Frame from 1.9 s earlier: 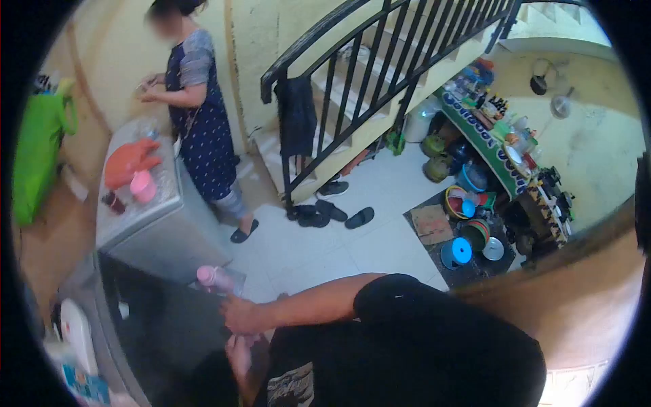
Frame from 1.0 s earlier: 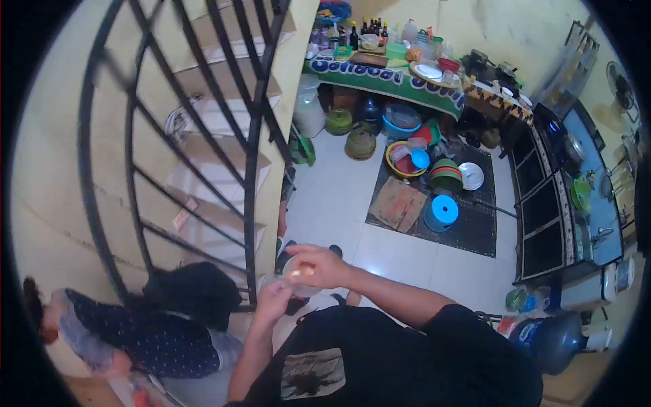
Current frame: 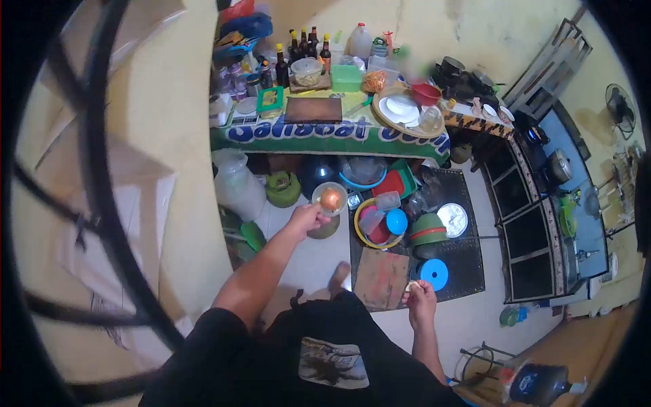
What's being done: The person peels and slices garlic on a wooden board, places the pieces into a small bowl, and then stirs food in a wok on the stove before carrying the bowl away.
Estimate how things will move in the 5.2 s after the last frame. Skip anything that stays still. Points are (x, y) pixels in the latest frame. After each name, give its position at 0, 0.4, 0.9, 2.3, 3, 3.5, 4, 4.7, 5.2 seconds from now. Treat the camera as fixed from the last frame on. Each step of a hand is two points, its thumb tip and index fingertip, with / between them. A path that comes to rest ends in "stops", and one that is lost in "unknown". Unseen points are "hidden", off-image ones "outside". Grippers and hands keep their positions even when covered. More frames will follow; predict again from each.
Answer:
small clear bowl: (329, 198) (351, 133) (364, 117) stops
brown onion: (331, 198) (353, 131) (366, 116) stops
large white garlic clove: (413, 287) (409, 203) (426, 196) (359, 82) (306, 109) (304, 104) stops
green-handled knife: (358, 107) (358, 107) (358, 107) (358, 107) (358, 107) (358, 109) (357, 101) (315, 98) (313, 107)
left hand: (321, 207)/(325, 212) (346, 137)/(349, 142) (364, 119)/(364, 126) (358, 79)/(362, 82) (306, 107)/(306, 106) (305, 107)/(302, 100) stops
right hand: (415, 283)/(418, 281) (417, 198)/(417, 201) (433, 193)/(432, 198) (366, 82)/(365, 83) (365, 104)/(366, 103) (366, 102)/(362, 100) (367, 98)/(364, 93) (321, 104)/(320, 94) (321, 115)/(317, 106)

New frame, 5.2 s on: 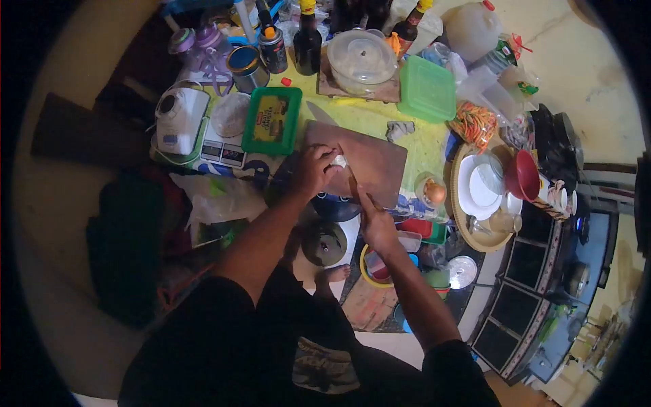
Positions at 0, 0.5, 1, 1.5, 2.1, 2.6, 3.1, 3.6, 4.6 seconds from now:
large white garlic clove: (339, 161) (339, 160) (339, 160) (338, 162) (346, 169) (428, 241) (468, 331) (465, 351) (444, 340)
green-handled knife: (353, 183) (353, 178) (351, 177) (369, 183) (384, 149) (389, 167) stops
left hand: (339, 170)/(339, 152) (337, 169)/(337, 153) (339, 169)/(337, 156) (340, 168)/(336, 154) (346, 173)/(344, 161) (417, 241)/(422, 241) (464, 316)/(476, 311) (458, 349)/(471, 330) (436, 343)/(461, 331)
right hand: (365, 211)/(362, 186) (364, 210)/(363, 187) (369, 216)/(360, 184) (368, 211)/(370, 193) (381, 184)/(384, 161) (426, 260)/(437, 244) (461, 349)/(483, 341) (463, 370)/(474, 370) (464, 345)/(475, 334)

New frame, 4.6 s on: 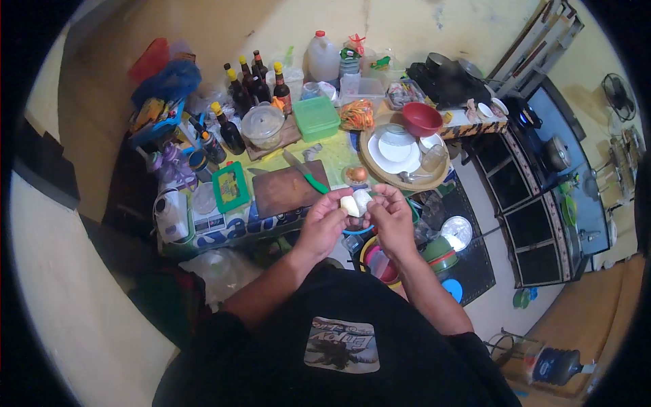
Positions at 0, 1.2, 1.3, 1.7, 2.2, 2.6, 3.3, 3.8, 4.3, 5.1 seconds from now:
large white garlic clove: (350, 206) (280, 197) stops
green-handled knife: (305, 173) (303, 163) (310, 163) (290, 197) (291, 197) (292, 195) (300, 191) (306, 184) (292, 199) (289, 198)
piece of garlic peel: (363, 199) (300, 179) stops
left hand: (347, 210)/(355, 193) (276, 198)/(273, 190) (275, 195)/(273, 187) (275, 199)/(278, 193) stops
right hand: (369, 201)/(372, 192) (312, 181)/(313, 168) (316, 175)/(317, 162) (309, 220)/(301, 199) (314, 221)/(300, 200) (313, 215)/(297, 195) (316, 214)/(306, 191) (320, 205)/(311, 189) (309, 225)/(300, 201) (304, 219)/(295, 200)

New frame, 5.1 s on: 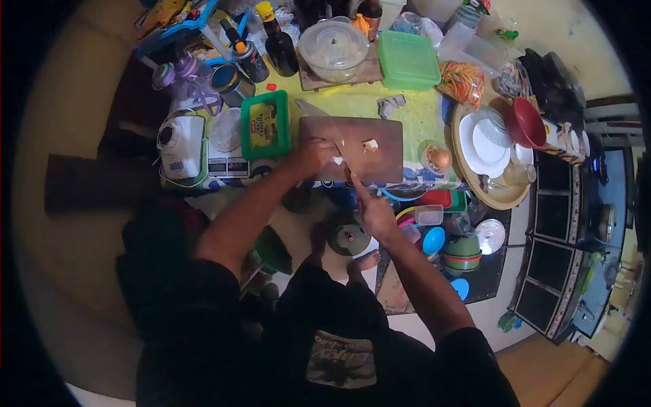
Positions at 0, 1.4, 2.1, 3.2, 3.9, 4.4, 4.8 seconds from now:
green-handled knife: (348, 171) (343, 169) (342, 168) (340, 167) (339, 164) (351, 167) (364, 168)
right hand: (360, 204)/(355, 175) (353, 194)/(348, 168) (351, 186)/(345, 162) (348, 194)/(344, 174) (348, 186)/(346, 163) (364, 190)/(359, 168) (372, 196)/(366, 176)

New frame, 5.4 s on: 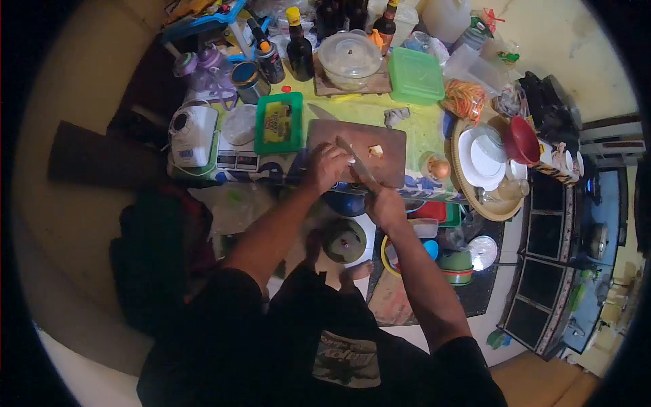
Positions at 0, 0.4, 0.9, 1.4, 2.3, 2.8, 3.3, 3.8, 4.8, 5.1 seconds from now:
large white garlic clove: (348, 159) (340, 155) (340, 155) (340, 151) (344, 145) stops
green-handled knife: (362, 171) (368, 170) (353, 171) (352, 167) (343, 160) (357, 164) (361, 167) (363, 185) (447, 276) (452, 284)
left hand: (343, 163)/(351, 158) (330, 153)/(337, 149) (330, 164)/(333, 157) (334, 155)/(332, 146) (334, 154)/(332, 150) (339, 154)/(338, 146) (328, 141)/(329, 139) (348, 144)/(341, 140) (384, 148)/(387, 150) (384, 162)/(382, 159)
right hand: (372, 199)/(366, 180) (377, 198)/(378, 177) (367, 202)/(361, 175) (365, 201)/(364, 172) (355, 188)/(351, 165) (364, 182)/(361, 162) (369, 195)/(365, 174) (375, 220)/(371, 200) (435, 296)/(447, 281) (438, 307)/(452, 294)

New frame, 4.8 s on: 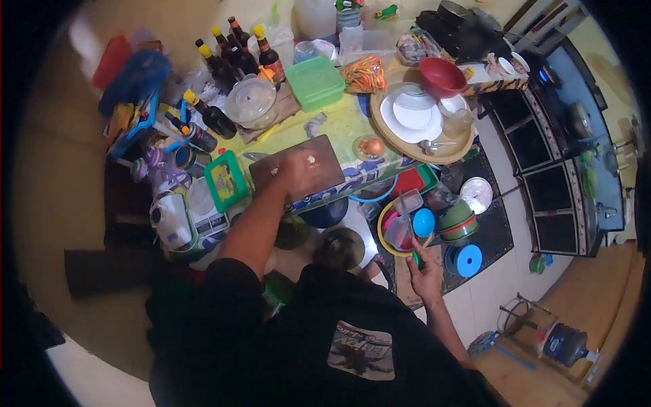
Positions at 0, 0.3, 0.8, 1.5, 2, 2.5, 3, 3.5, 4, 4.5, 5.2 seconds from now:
brown onion: (373, 148) (373, 148) (373, 148) (379, 145) (352, 119) (337, 131) stops
green-handled knife: (411, 236) (419, 240) (423, 242) (413, 228) (412, 223) (412, 217) (425, 222) (427, 221) (430, 227) (422, 223) (417, 222)
left hand: (310, 158)/(314, 159) (317, 169)/(314, 168) (337, 149)/(335, 142) (381, 151)/(379, 141) (360, 123)/(351, 117) (368, 145)/(371, 141) (352, 121)/(352, 119) (371, 150)/(369, 150) (368, 146)/(367, 143) (331, 131)/(330, 130) (330, 133)/(328, 131)
right hand: (408, 259)/(413, 241) (418, 267)/(424, 249) (420, 267)/(424, 250) (411, 248)/(416, 231) (409, 245)/(415, 227) (408, 235)/(417, 217) (420, 242)/(428, 226) (424, 240)/(433, 223) (426, 245)/(435, 229) (419, 242)/(427, 224) (413, 241)/(421, 223)

